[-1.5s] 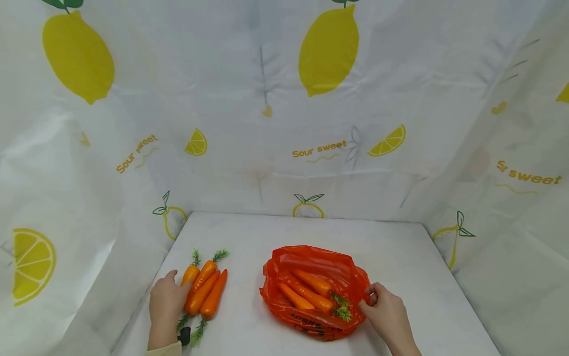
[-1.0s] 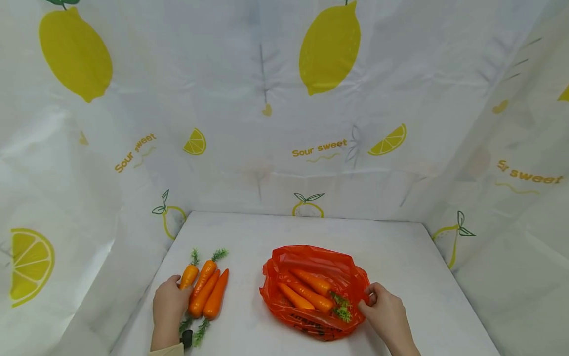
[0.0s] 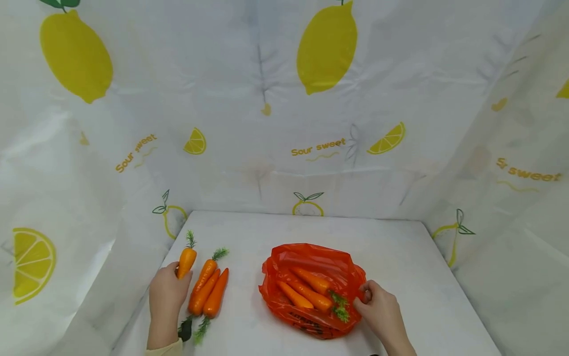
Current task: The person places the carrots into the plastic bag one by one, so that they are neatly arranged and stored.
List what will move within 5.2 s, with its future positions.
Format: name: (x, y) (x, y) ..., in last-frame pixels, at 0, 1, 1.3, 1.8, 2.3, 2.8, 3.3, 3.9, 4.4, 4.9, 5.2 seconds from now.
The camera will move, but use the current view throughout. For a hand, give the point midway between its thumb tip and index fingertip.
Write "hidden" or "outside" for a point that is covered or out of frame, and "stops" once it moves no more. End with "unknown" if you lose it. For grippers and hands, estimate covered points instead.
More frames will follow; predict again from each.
orange carrot with green top: (185, 264) (269, 255) (290, 261) (311, 269) (317, 280) (305, 276) (304, 272) (299, 273) stops
left hand: (189, 271) (276, 259) (294, 266) (316, 275) (321, 284) (310, 281) (306, 276) (308, 270) (273, 250) (218, 254) (201, 268)

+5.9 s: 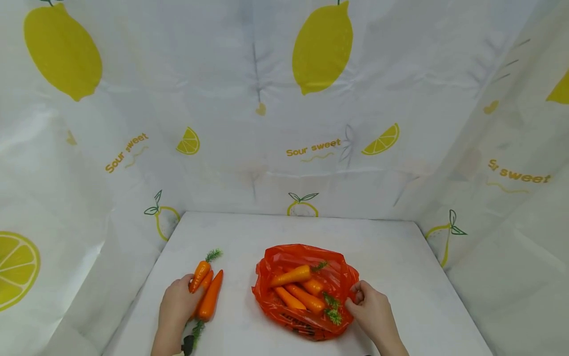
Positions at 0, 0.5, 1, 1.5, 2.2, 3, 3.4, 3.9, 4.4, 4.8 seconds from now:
orange carrot with green top: (199, 276) (200, 276) (201, 278) (196, 275) (199, 260) (234, 248) (258, 243) (287, 242) (317, 262) (315, 272)
left hand: (203, 283) (200, 284) (203, 289) (197, 286) (202, 269) (239, 255) (262, 250) (291, 249) (320, 268) (317, 279)

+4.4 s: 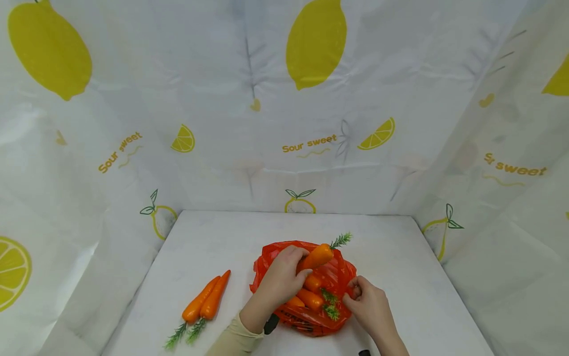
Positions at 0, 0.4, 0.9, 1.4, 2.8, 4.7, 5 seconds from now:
orange carrot with green top: (314, 259) (313, 269) (303, 274) (300, 280) (291, 282) stops
orange carrot with green top: (200, 300) (200, 300) (200, 300) (200, 300) (200, 300) (200, 300) (209, 288)
left hand: (318, 265) (315, 276) (305, 280) (301, 284) (273, 258) (214, 287) (217, 288)

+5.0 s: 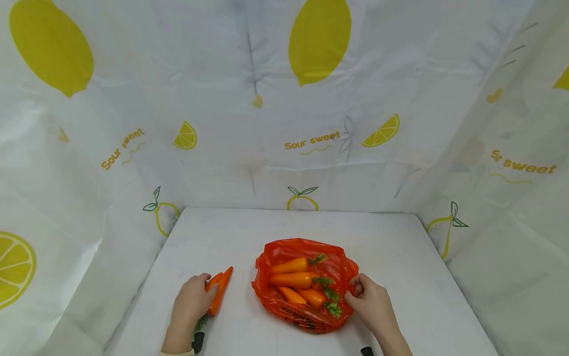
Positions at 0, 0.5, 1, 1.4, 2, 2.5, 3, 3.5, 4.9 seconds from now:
orange carrot with green top: (210, 286) (208, 286) (207, 288) (205, 286) (207, 265) (233, 254) (263, 248) (289, 249) (313, 268)
left hand: (219, 285) (216, 287) (216, 290) (213, 287) (217, 267) (244, 255) (274, 248) (300, 251) (322, 271)

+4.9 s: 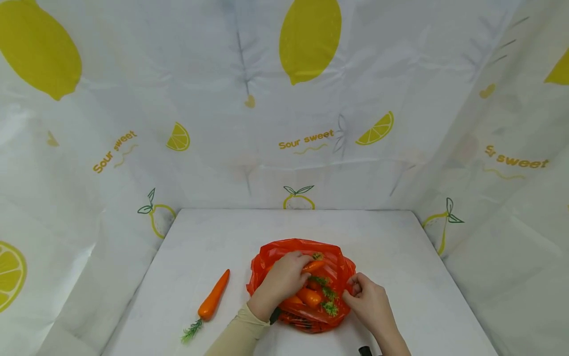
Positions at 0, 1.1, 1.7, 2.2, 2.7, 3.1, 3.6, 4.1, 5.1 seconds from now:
orange carrot with green top: (309, 268) (305, 262) (297, 263) stops
left hand: (319, 270) (312, 267) (313, 261) (285, 247) (243, 244) (226, 257) (222, 279) (228, 288) (225, 293)

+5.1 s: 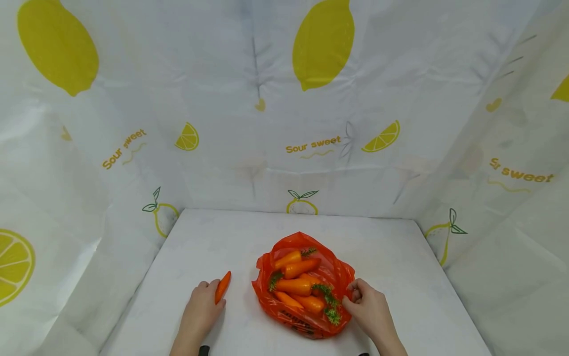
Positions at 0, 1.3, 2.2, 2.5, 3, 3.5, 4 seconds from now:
orange carrot with green top: (220, 291) (243, 252) (286, 246) (304, 257) (320, 272) (322, 276) (323, 278)
left hand: (227, 295) (251, 255) (292, 252) (311, 260) (323, 276) (327, 279) (328, 282)

